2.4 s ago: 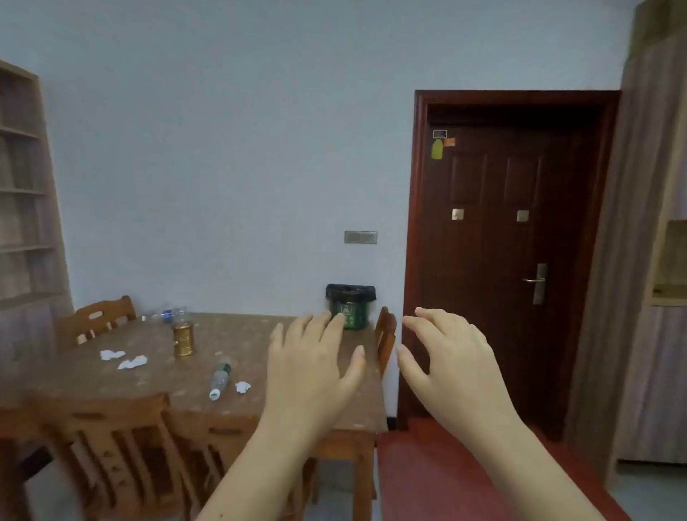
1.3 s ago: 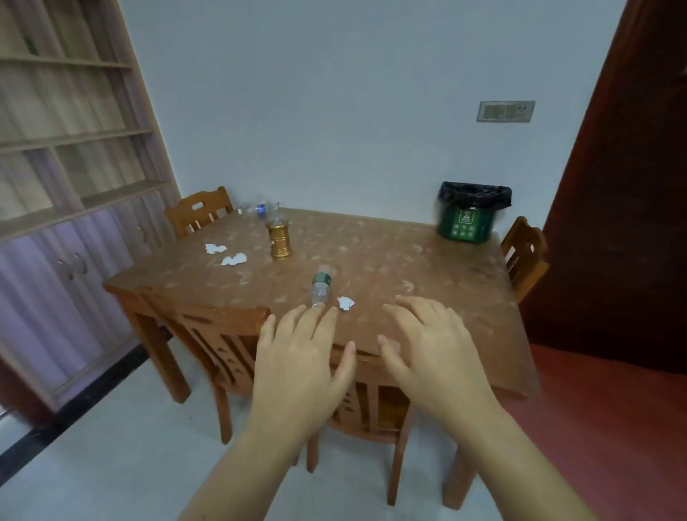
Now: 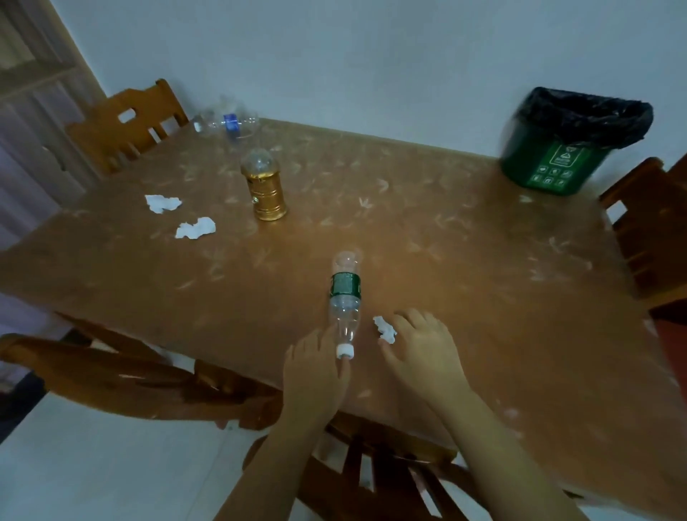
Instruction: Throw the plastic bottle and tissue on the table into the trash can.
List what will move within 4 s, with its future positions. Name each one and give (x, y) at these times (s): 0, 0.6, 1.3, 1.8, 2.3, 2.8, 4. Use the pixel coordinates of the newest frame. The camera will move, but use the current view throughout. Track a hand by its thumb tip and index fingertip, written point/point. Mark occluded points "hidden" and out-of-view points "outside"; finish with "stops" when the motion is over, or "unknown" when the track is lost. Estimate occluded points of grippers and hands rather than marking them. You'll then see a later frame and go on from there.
clear plastic bottle with green label: (346, 301) (345, 301) (348, 300) (363, 303) (424, 340) outside outside
small crumpled white tissue: (384, 330) (383, 331) (388, 341) (407, 323) (469, 364) outside outside
left hand: (346, 353)/(334, 326) (358, 341)/(323, 315) (346, 343)/(330, 327) (347, 334)/(334, 314) (398, 358)/(393, 336) (645, 518)/(652, 481) outside
right hand: (385, 339)/(392, 321) (379, 335)/(377, 316) (388, 342)/(387, 337) (405, 325)/(401, 309) (461, 372)/(463, 347) outside outside

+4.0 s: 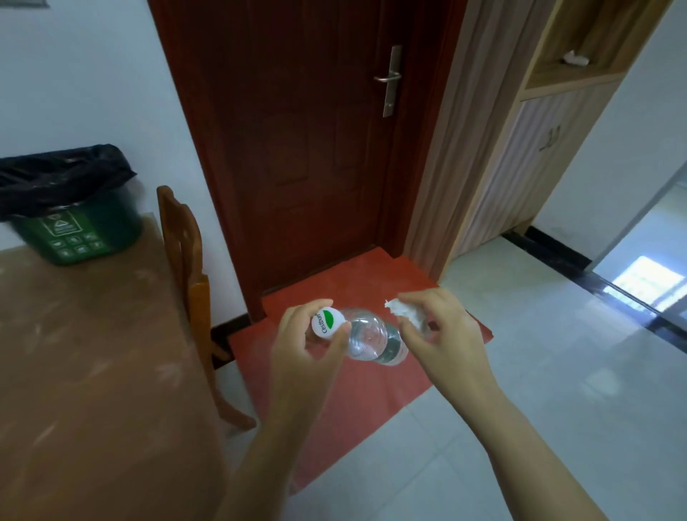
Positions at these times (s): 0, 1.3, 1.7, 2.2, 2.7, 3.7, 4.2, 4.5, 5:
clear plastic bottle with green label: (365, 336) (240, 137) (140, 111) (48, 88) (56, 140) (82, 158) stops
small crumpled white tissue: (408, 314) (268, 140) (181, 120) (109, 116) (94, 126) (76, 140) (63, 156) hidden hidden
left hand: (343, 326)/(333, 303) (222, 138)/(210, 129) (117, 114)/(102, 101) (37, 93)/(18, 82) (68, 145)/(45, 132) (68, 168)/(44, 165) (66, 175)/(42, 172) (69, 169)/(48, 164) (99, 164)/(79, 158)
right hand: (399, 319)/(389, 302) (264, 144)/(257, 133) (178, 125)/(168, 115) (104, 120)/(92, 111) (91, 130)/(78, 122) (73, 142)/(59, 137) (54, 157)/(37, 150) (65, 152)/(49, 143) (112, 148)/(100, 139)

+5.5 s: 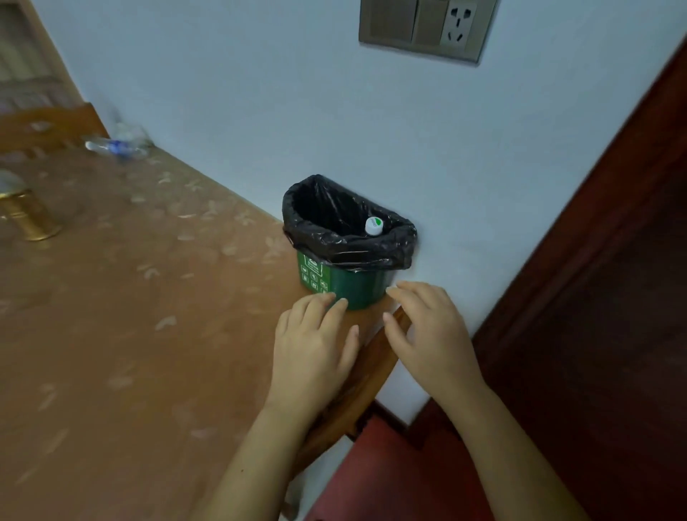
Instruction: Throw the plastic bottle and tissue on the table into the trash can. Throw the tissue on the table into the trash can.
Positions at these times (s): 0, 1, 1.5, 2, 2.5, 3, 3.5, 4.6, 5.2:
left hand: (349, 330)/(339, 307) outside unknown
right hand: (388, 317)/(390, 292) outside unknown

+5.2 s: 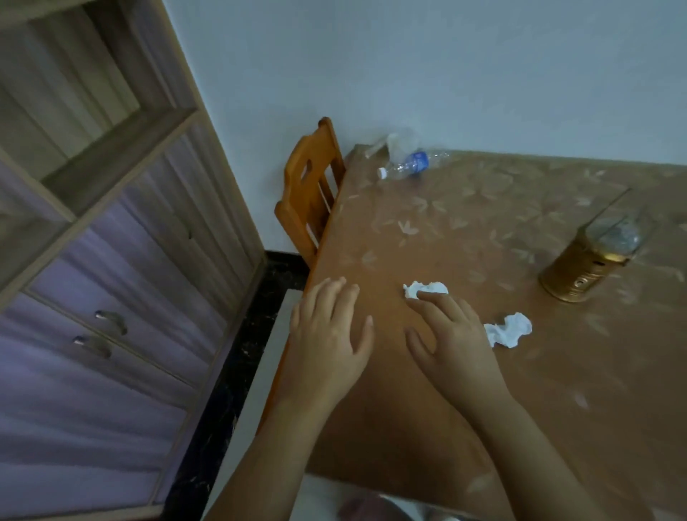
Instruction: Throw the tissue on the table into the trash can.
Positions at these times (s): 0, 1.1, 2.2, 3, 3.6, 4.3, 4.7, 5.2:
crumpled white tissue: (425, 290) (436, 294) (428, 314) (436, 324) outside hidden hidden hidden
crumpled white tissue: (508, 331) (501, 331) (484, 356) (513, 378) outside hidden hidden hidden
left hand: (367, 317)/(354, 291) (435, 299)/(434, 282) (423, 313)/(430, 307) (429, 326)/(439, 316) outside unknown
right hand: (413, 333)/(411, 303) (483, 331)/(495, 314) (479, 350)/(478, 346) (492, 355)/(497, 352) outside unknown

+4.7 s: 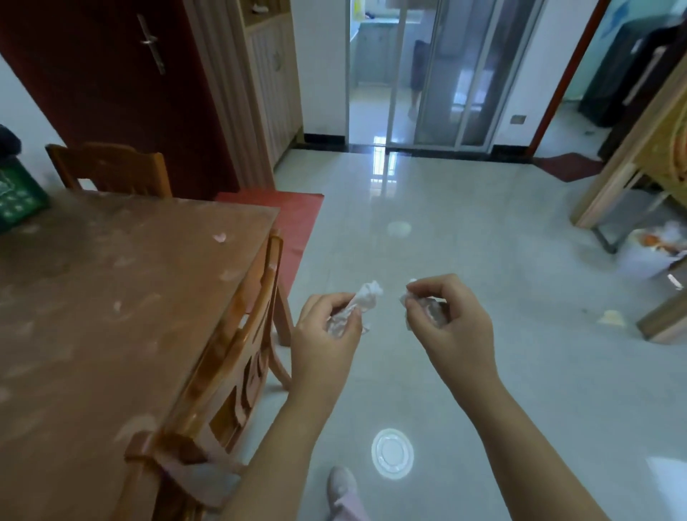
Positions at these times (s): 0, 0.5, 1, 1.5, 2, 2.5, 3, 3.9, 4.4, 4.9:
crumpled white tissue: (356, 307) (348, 184) (354, 110) (294, 87) (246, 78) (192, 71) (99, 85) outside outside hidden
crumpled white tissue: (426, 307) (388, 175) (382, 102) (318, 75) (262, 66) (205, 61) (109, 67) outside outside hidden
left hand: (357, 309)/(358, 296) (348, 186)/(349, 178) (353, 117)/(357, 104) (293, 92)/(295, 83) (245, 79)/(245, 74) (192, 75)/(191, 66) (99, 89)/(98, 79) outside outside outside
right hand: (407, 301)/(409, 293) (378, 175)/(377, 166) (375, 103)/(375, 95) (311, 77)/(310, 70) (257, 69)/(255, 61) (199, 64)/(197, 58) (103, 70)/(100, 64) outside outside outside

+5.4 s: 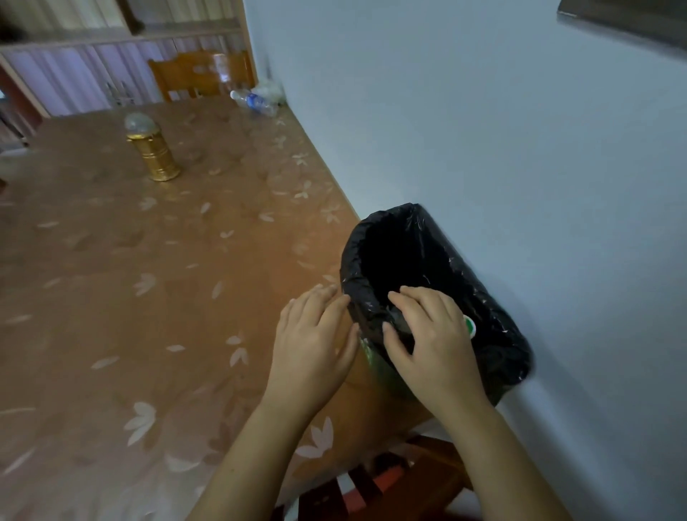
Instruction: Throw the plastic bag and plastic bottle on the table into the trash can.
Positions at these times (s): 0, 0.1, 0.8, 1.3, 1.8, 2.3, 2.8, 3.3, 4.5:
left hand: (351, 328)/(343, 298) (332, 340)/(325, 310) outside unknown
right hand: (387, 323)/(393, 294) (370, 333)/(374, 302) outside unknown

